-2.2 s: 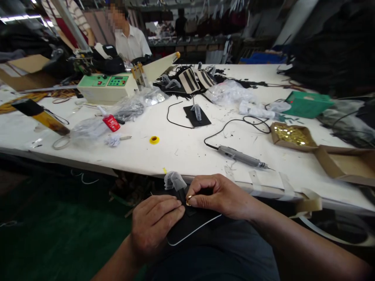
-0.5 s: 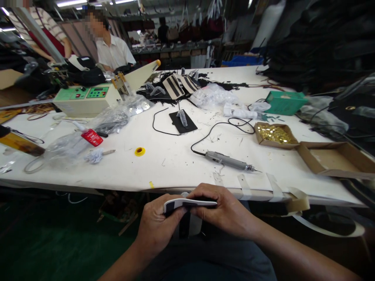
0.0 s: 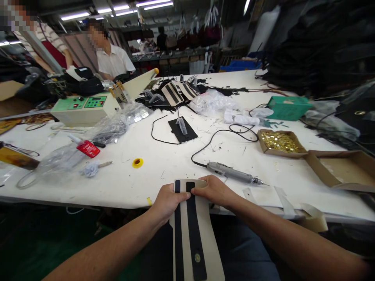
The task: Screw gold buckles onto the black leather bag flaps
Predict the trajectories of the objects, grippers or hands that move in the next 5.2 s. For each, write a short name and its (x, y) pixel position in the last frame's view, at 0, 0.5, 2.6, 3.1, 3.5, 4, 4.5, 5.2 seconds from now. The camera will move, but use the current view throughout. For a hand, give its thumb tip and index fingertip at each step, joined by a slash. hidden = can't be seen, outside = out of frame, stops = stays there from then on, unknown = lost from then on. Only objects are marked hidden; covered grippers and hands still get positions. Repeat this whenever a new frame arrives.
black leather bag flap with wrapped handle and striped beige back: (193, 233) (190, 228) (194, 185) (194, 186) (188, 216) (191, 232) stops

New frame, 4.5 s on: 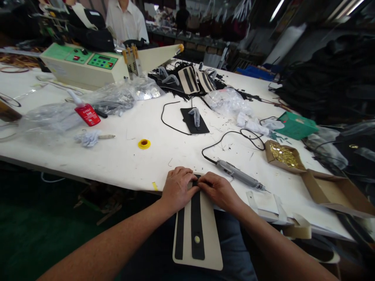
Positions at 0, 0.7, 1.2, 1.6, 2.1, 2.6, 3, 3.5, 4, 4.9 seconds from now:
black leather bag flap with wrapped handle and striped beige back: (197, 222) (197, 223) (197, 222) (198, 220) (197, 220) (197, 224) (197, 224) (197, 225) (199, 226) (204, 195)
grey electric screwdriver: (238, 174) (238, 174) (238, 174) (238, 174) (251, 158) (229, 162) (226, 162) (221, 163) (218, 159) (243, 173)
right hand: (201, 184)/(197, 187) (198, 184)/(200, 184) (200, 183)/(199, 185) (233, 178)/(235, 169) (246, 161)/(238, 158) (203, 162)/(208, 170) (201, 163)/(206, 172) (195, 168)/(201, 171) (197, 163)/(205, 172) (241, 175)/(240, 168)

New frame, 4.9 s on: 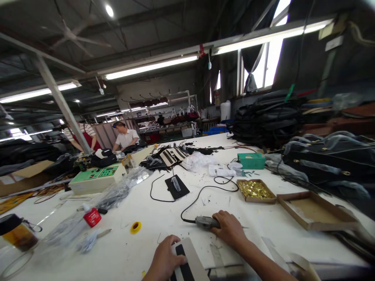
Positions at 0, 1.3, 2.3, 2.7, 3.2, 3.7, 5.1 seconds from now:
black leather bag flap with wrapped handle and striped beige back: (189, 265) (186, 243) (180, 241) (182, 232) (192, 240) (195, 239) (172, 250)
gold buckle: hidden (178, 230) (170, 220) (172, 208) (185, 211) hidden (170, 226)
left hand: (182, 259)/(181, 244) (181, 237)/(180, 232) (181, 236)/(182, 227) (186, 245)/(189, 239) (196, 243)/(203, 254) (195, 237)/(201, 238) (162, 231)/(170, 222)
right hand: (215, 226)/(214, 219) outside/(194, 273) (209, 256)/(205, 259) (202, 260)/(201, 259) (204, 273)/(202, 272) (221, 250)/(221, 237) (172, 229)/(177, 231)

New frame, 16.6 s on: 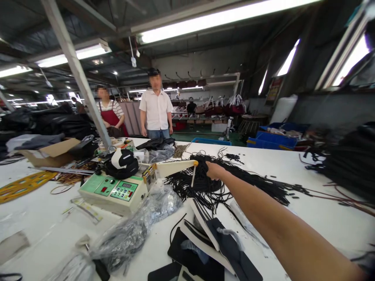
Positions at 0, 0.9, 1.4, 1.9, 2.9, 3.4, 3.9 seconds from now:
black bag flap with plastic-wrapped handle: (233, 250) (233, 250) (233, 250) (233, 250) (233, 250) (238, 247) (244, 239)
right hand: (208, 175)/(206, 163) outside/(228, 280) unknown

